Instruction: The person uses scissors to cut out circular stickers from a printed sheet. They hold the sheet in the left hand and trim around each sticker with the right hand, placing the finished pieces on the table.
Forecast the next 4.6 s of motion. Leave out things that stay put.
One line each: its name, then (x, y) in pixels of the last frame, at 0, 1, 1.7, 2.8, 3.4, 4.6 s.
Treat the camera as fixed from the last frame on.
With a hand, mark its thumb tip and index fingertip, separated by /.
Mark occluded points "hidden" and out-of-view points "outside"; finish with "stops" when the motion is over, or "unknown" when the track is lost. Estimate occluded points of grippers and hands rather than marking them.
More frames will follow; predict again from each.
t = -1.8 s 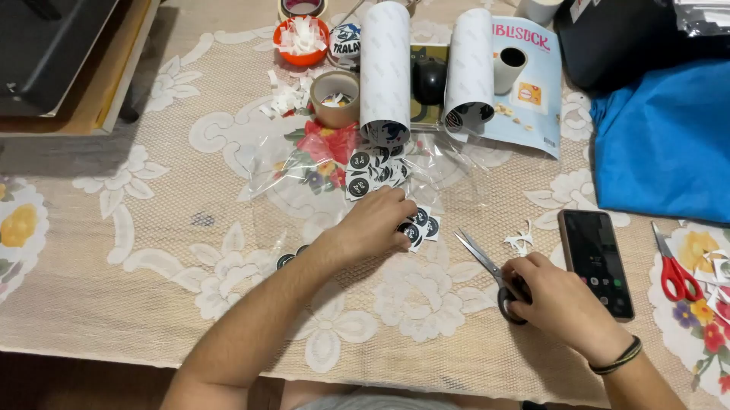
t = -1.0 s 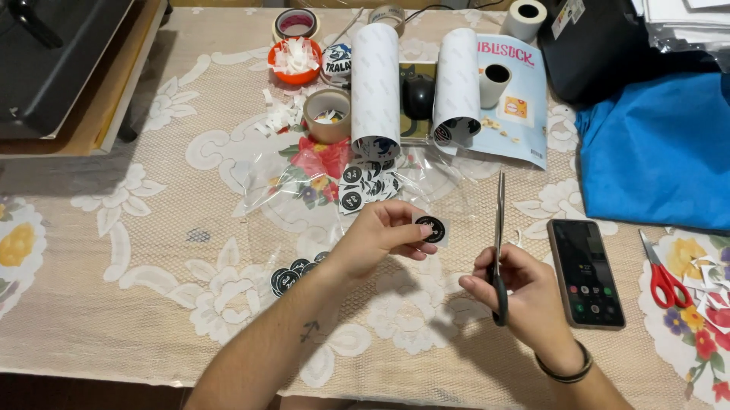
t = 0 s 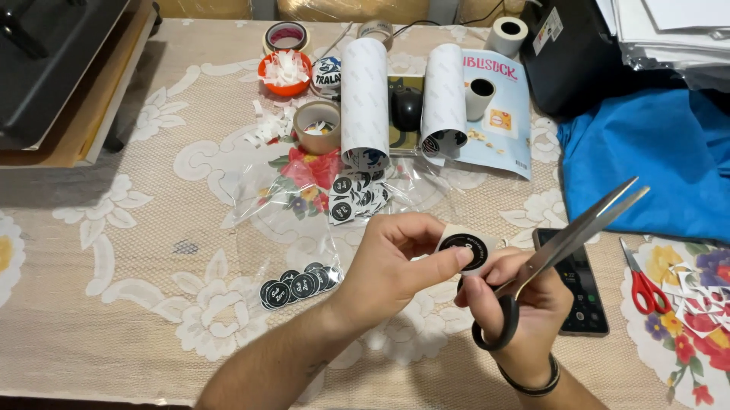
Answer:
black-handled scissors: (528, 271) (464, 246) (464, 244) (460, 240) (464, 243) (461, 252)
round black Sub Zero sticker: (463, 252) (439, 210) (439, 209) (433, 209) (436, 215) (421, 217)
left hand: (471, 254)/(467, 257) (451, 208)/(434, 231) (451, 206)/(444, 224) (444, 205)/(442, 211) (449, 214)/(445, 214) (434, 219)/(439, 208)
right hand: (468, 276)/(494, 283) (426, 260)/(445, 266) (424, 255)/(445, 262) (421, 257)/(437, 265) (428, 261)/(444, 268) (431, 273)/(448, 279)

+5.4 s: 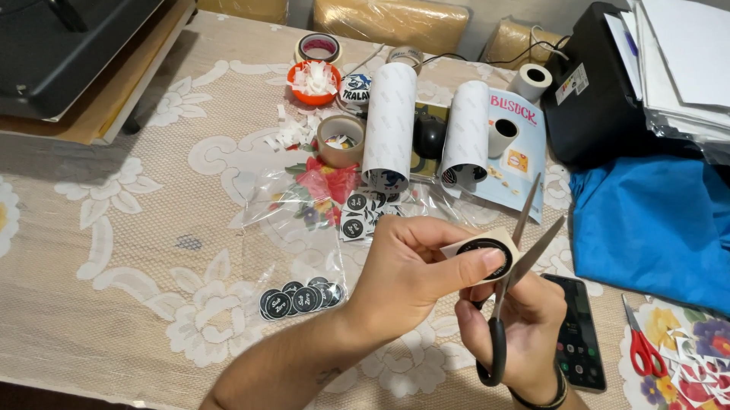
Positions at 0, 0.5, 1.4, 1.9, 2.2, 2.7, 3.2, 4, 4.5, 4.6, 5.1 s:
black-handled scissors: (503, 287) (502, 289) (504, 290) (526, 267) (560, 251) (529, 257) (524, 262) stops
round black Sub Zero sticker: (484, 259) (481, 257) (473, 255) (506, 232) (545, 211) (514, 222) (509, 231) (504, 235) stops
left hand: (498, 257)/(499, 262) (496, 254)/(494, 266) (488, 258)/(487, 245) (483, 291)/(478, 251) unknown
right hand: (463, 299)/(475, 300) (464, 302)/(479, 311) (469, 310)/(485, 319) (482, 290)/(498, 301) (535, 275)/(552, 280) (485, 275)/(498, 290) (482, 279)/(498, 291) (483, 283)/(505, 294) stops

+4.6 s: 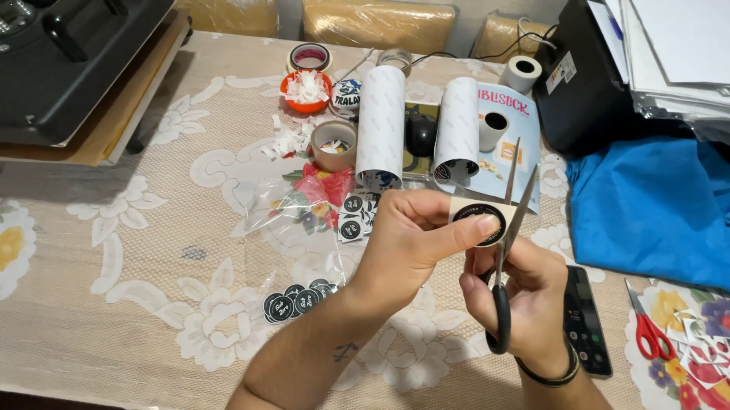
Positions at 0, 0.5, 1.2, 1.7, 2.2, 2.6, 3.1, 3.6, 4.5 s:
black-handled scissors: (501, 253) (501, 252) (501, 255) (501, 263) (502, 273) (510, 270) (501, 252) stops
round black Sub Zero sticker: (479, 224) (476, 224) (471, 230) (468, 236) (464, 240) (471, 237) (480, 217) (481, 222) (473, 221)
left hand: (498, 222)/(485, 247) (495, 224)/(486, 250) (488, 231)/(478, 240) (488, 239)/(488, 236) (484, 247)/(483, 239) (489, 245)/(492, 231) (490, 217)/(494, 223) (491, 219)/(499, 200) (485, 221)/(493, 203)
right hand: (465, 273)/(485, 282) (464, 274)/(484, 284) (468, 284)/(488, 291) (472, 290)/(490, 296) (476, 299)/(492, 306) (479, 295)/(496, 303) (462, 271)/(481, 286) (464, 269)/(484, 283) (469, 282)/(486, 287)

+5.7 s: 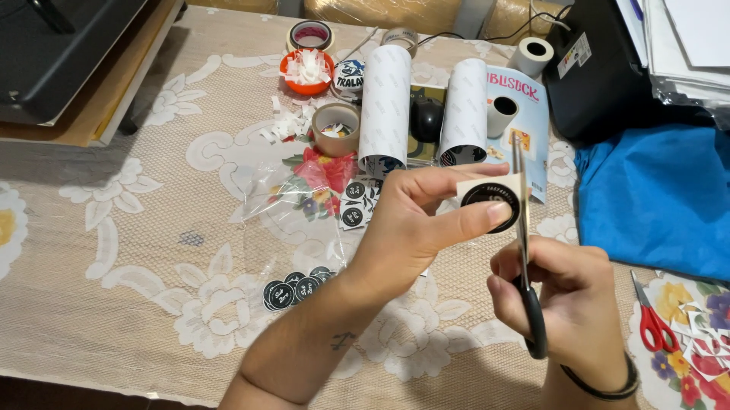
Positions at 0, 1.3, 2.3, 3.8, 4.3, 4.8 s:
left hand: (503, 212)/(508, 195) (504, 218)/(507, 212) (511, 215)/(518, 193) (505, 211)/(511, 198) (501, 216)/(503, 202) (500, 222)/(500, 209)
right hand: (489, 278)/(506, 288) (476, 268)/(495, 277) (489, 269)/(507, 281) (485, 268)/(503, 276) (492, 276)/(507, 283) (503, 289)/(513, 295)

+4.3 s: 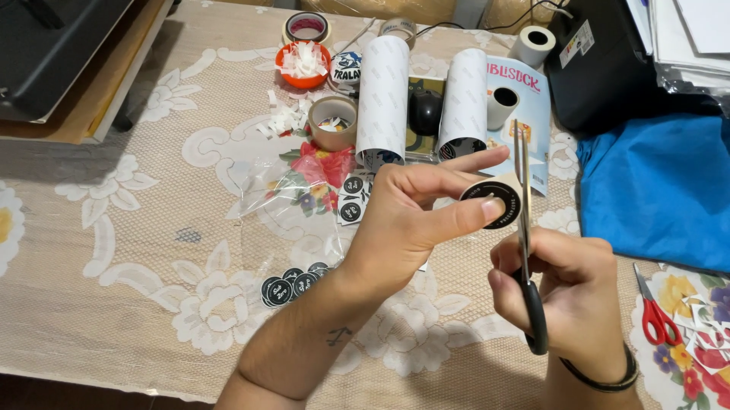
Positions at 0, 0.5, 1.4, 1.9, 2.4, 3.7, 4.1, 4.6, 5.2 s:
black-handled scissors: (525, 241) (529, 254) (516, 238) (517, 238) (520, 242) (523, 255) (524, 264) (527, 235) (526, 247)
round black Sub Zero sticker: (490, 205) (486, 210) (492, 202) (492, 202) (491, 202) (489, 222) (484, 228) (501, 197) (500, 214)
left hand: (499, 209)/(501, 195) (498, 216)/(498, 202) (503, 203)/(504, 213) (504, 202)/(505, 215) (502, 205)/(507, 200) (502, 229)/(500, 224) (500, 235)/(499, 227) (505, 204)/(512, 192) (512, 218)/(515, 215)
right hand: (491, 271)/(506, 278) (502, 284)/(513, 290) (471, 263)/(492, 273) (473, 263)/(495, 275) (478, 267)/(499, 277) (485, 283)/(505, 293) (494, 294)/(509, 302) (486, 261)/(503, 274) (482, 264)/(503, 278)

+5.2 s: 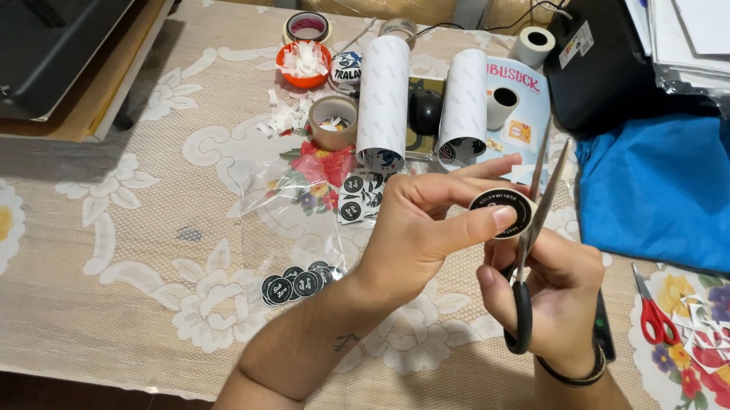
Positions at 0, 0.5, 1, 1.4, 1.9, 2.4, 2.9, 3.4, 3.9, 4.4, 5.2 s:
black-handled scissors: (526, 246) (524, 246) (525, 249) (526, 250) (532, 250) (524, 252) (526, 252) (529, 256) (562, 248) (640, 240) (476, 256)
round black Sub Zero sticker: (501, 213) (496, 214) (492, 214) (490, 215) (496, 213) (489, 228) (489, 229) (489, 230) (490, 228) (519, 261) (384, 306)
left hand: (513, 217)/(515, 214) (508, 218)/(510, 208) (503, 222)/(504, 210) (504, 219)/(503, 211) (507, 218)/(507, 206) (505, 231)/(500, 236) (505, 235)/(507, 228) (506, 236)/(501, 231) (505, 235)/(507, 227) (529, 270)/(528, 267) (390, 310)/(380, 295)
right hand: (482, 263)/(503, 277) (483, 269)/(504, 282) (486, 277)/(505, 285) (491, 280)/(511, 291) (495, 281)/(515, 292) (485, 281)/(506, 288) (492, 282)/(514, 293) (498, 288)/(513, 295) (512, 279)/(536, 289) (559, 264)/(593, 273) (461, 278)/(471, 275)

